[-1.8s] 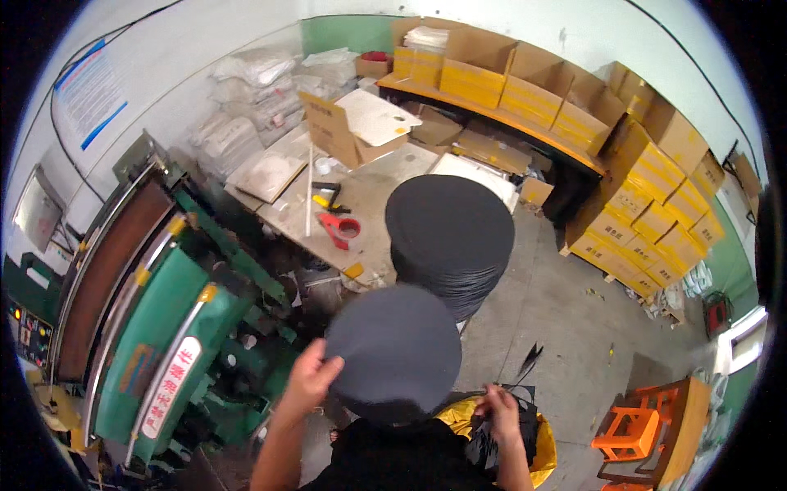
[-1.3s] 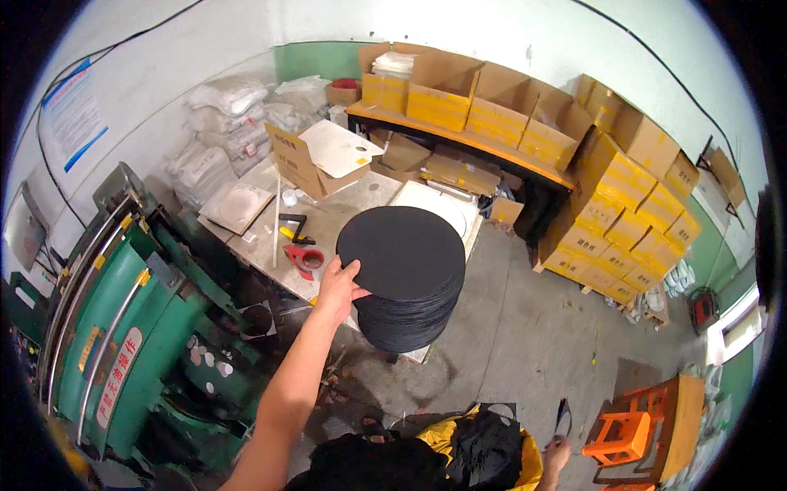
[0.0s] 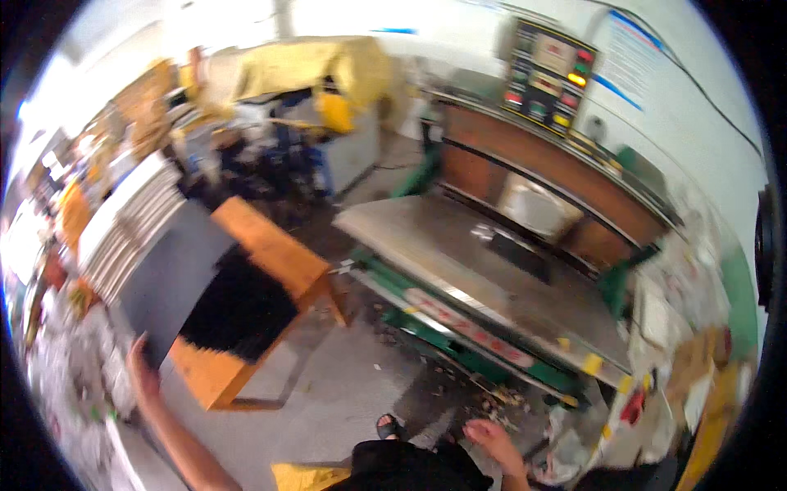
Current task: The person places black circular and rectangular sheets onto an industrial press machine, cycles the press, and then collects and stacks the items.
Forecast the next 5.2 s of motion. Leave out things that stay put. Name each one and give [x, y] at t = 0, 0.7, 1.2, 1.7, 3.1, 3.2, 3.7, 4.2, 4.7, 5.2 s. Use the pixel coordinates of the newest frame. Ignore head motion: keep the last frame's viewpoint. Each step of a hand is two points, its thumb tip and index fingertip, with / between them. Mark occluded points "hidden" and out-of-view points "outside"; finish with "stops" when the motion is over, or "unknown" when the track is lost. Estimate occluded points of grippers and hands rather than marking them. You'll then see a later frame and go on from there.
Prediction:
black sheet with round die-cut: [519, 255] [497, 281] [601, 295] [595, 380] [674, 468] hidden [658, 490] hidden hidden hidden
black sheet with round die-cut: [166, 285] [427, 379] [507, 296] [513, 281] [521, 273] stops
black sheet with round die-cut: hidden hidden hidden hidden hidden hidden hidden [188, 269] [181, 260] [179, 315]
left hand: [145, 344]/[144, 332] [373, 411]/[371, 396] [492, 321]/[489, 319] [538, 312]/[536, 290] [662, 447]/[665, 441] [665, 472]/[668, 469] [653, 478]/[650, 474] [330, 327]/[328, 320] [161, 320]/[163, 318] [153, 369]/[157, 363]
right hand: [475, 430]/[468, 430] [522, 294]/[519, 295] [613, 332]/[609, 324] [596, 427]/[597, 420] outside outside outside [511, 475]/[507, 480] [468, 423]/[468, 423] [469, 445]/[471, 448]

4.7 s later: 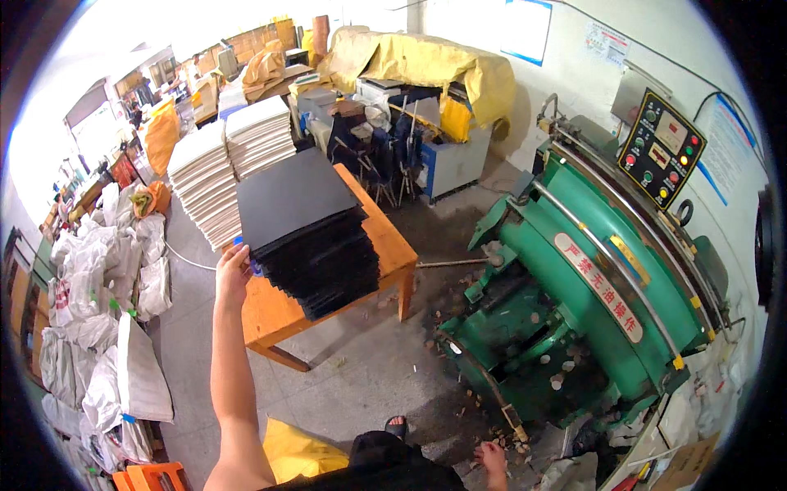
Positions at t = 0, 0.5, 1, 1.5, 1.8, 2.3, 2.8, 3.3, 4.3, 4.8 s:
black sheet with round die-cut: [586, 318] [586, 318] [586, 318] [570, 321] [611, 321] [597, 460] [601, 467] [590, 477] hidden hidden
black sheet with round die-cut: [293, 196] [272, 246] [504, 366] [535, 388] [551, 348] [569, 325] [565, 322] [596, 333] hidden hidden
left hand: [246, 245]/[247, 244] [218, 287]/[224, 282] [432, 370]/[433, 357] [475, 400]/[478, 398] [529, 369]/[528, 370] [540, 342]/[533, 338] [580, 357]/[582, 339] [581, 366]/[576, 368] unknown
right hand: [482, 445]/[480, 446] [476, 465]/[476, 469] [595, 361]/[591, 364] [583, 336]/[580, 337] [621, 355]/[619, 350] outside outside outside outside outside

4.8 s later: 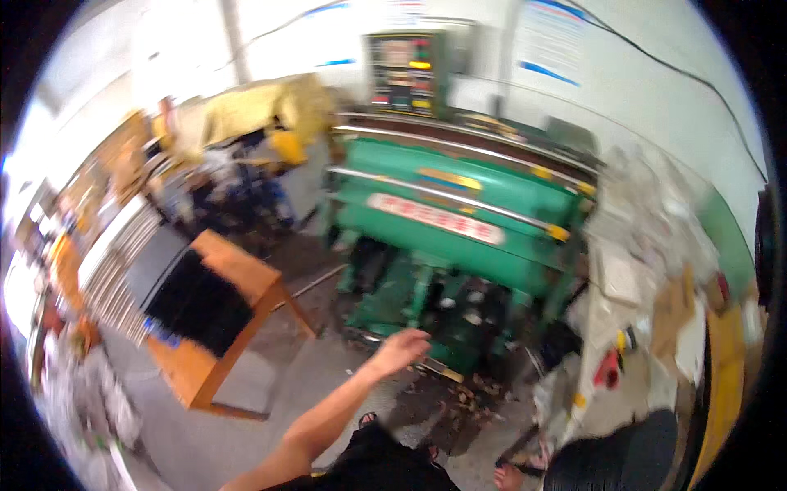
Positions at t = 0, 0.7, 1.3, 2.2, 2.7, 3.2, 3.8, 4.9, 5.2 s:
black sheet with round die-cut: hidden hidden hidden [437, 251] [533, 317] [537, 347] [541, 386] [655, 446] [655, 446]
black sheet with round die-cut: [156, 261] [151, 272] [178, 245] [396, 312] [428, 262] stops
black offcut frame: hidden hidden hidden hidden [489, 340] [507, 417] [513, 487] hidden hidden
left hand: [436, 347]/[440, 343] [133, 316]/[137, 318] [181, 310]/[183, 302] [363, 348]/[366, 343] [414, 286]/[416, 290] [465, 279]/[463, 264] [507, 366]/[518, 363] [547, 383]/[545, 382] [285, 334]/[286, 332]
right hand: [506, 476]/[502, 474] [416, 411]/[420, 411] [427, 319]/[425, 316] [467, 261]/[466, 261] [549, 352]/[551, 348] [539, 395]/[552, 388] outside outside [498, 474]/[499, 474]

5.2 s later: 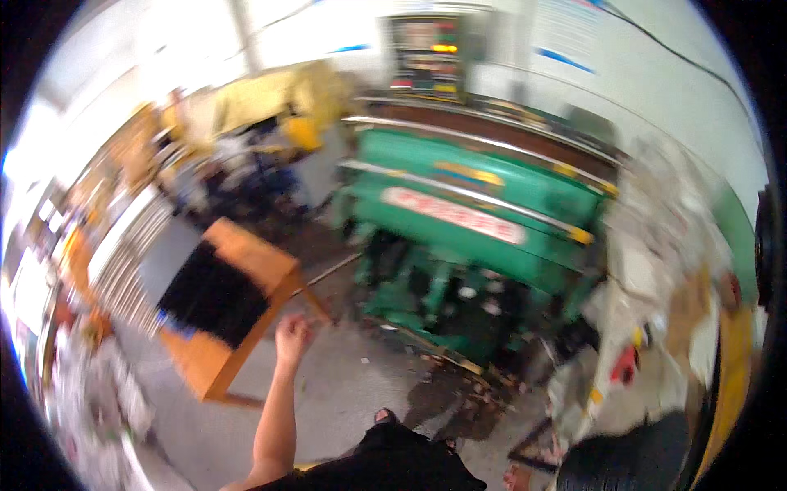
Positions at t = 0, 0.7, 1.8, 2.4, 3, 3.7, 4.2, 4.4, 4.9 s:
black sheet with round die-cut: [452, 249] [452, 249] [452, 249] [453, 240] [549, 336] [528, 382] [617, 397] [680, 431] [667, 452]
black sheet with round die-cut: [168, 255] [161, 279] [389, 325] [430, 299] [458, 247] [453, 250] [453, 250] [453, 250] hidden
black offcut frame: hidden hidden hidden hidden hidden [474, 357] outside outside hidden
left hand: [302, 326]/[303, 324] [155, 328]/[157, 331] [345, 352]/[349, 342] [403, 336]/[405, 335] [462, 280]/[450, 269] [501, 290]/[508, 291] [589, 373]/[599, 367] [659, 402]/[665, 398] [656, 430]/[658, 426]
right hand: [510, 466]/[510, 467] [444, 393]/[445, 397] [488, 260]/[490, 268] [479, 250]/[479, 249] [564, 374]/[568, 369] [530, 421]/[537, 415] outside outside outside

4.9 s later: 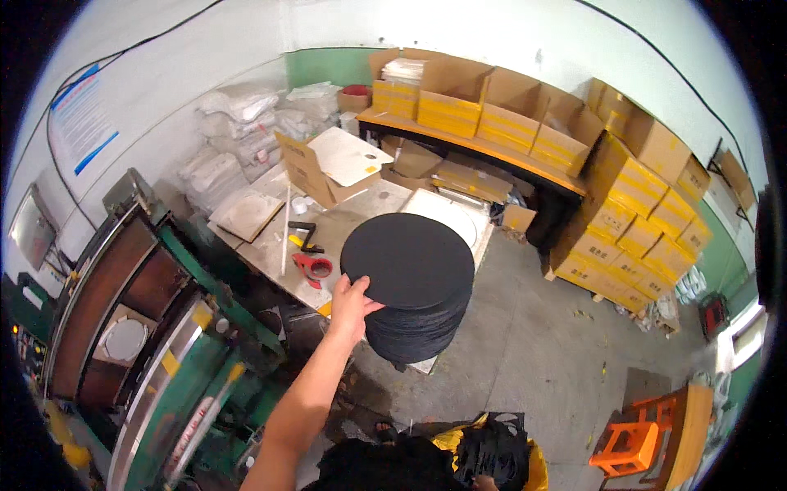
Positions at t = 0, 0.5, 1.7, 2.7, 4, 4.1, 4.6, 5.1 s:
black sheet with round die-cut: hidden hidden hidden [162, 415] [214, 380] [222, 390] [236, 355] [408, 266]
black sheet with round die-cut: hidden hidden hidden outside [156, 406] stops
black offcut frame: hidden hidden hidden hidden [284, 429] [292, 441] [467, 408] hidden
left hand: [367, 277]/[369, 268] [293, 367]/[301, 361] unknown
right hand: [476, 471]/[476, 474] [440, 392]/[440, 392] [305, 461]/[310, 458] [181, 388]/[187, 387] [271, 393]/[273, 377] [282, 405]/[285, 389] [482, 438]/[482, 433] [474, 486]/[480, 485]

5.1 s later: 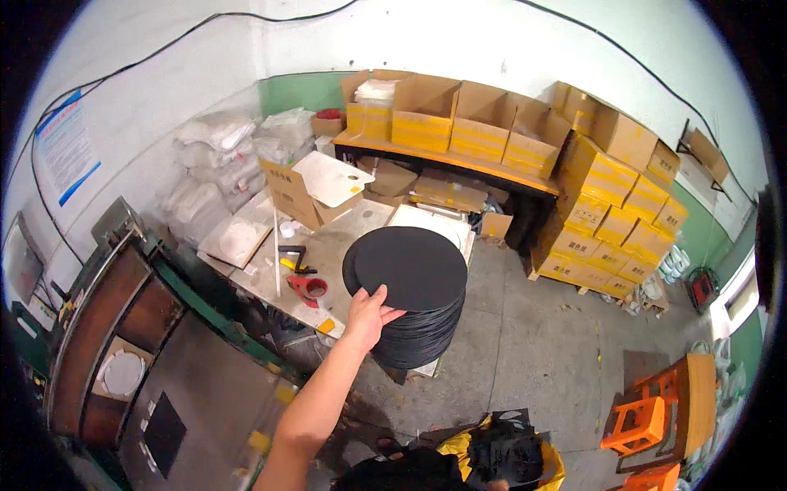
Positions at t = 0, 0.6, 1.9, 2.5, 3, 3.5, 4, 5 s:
black sheet with round die-cut: [409, 268] [376, 291] stops
black sheet with round die-cut: [164, 433] [164, 433] [164, 433] [164, 433] [160, 437] [159, 352] [150, 413] [152, 382]
black square sheet: hidden hidden hidden outside outside [190, 454] [195, 445] [174, 470]
black offcut frame: hidden hidden hidden hidden hidden [200, 385] [168, 368] [271, 416]
left hand: [385, 283]/[388, 278] [282, 486]/[280, 482] unknown
right hand: [494, 482]/[500, 480] [417, 390]/[418, 394] [316, 479]/[317, 475] [167, 387]/[184, 387] [179, 414]/[181, 413] [204, 352]/[205, 351] [165, 398]/[171, 388] [221, 359]/[222, 332]

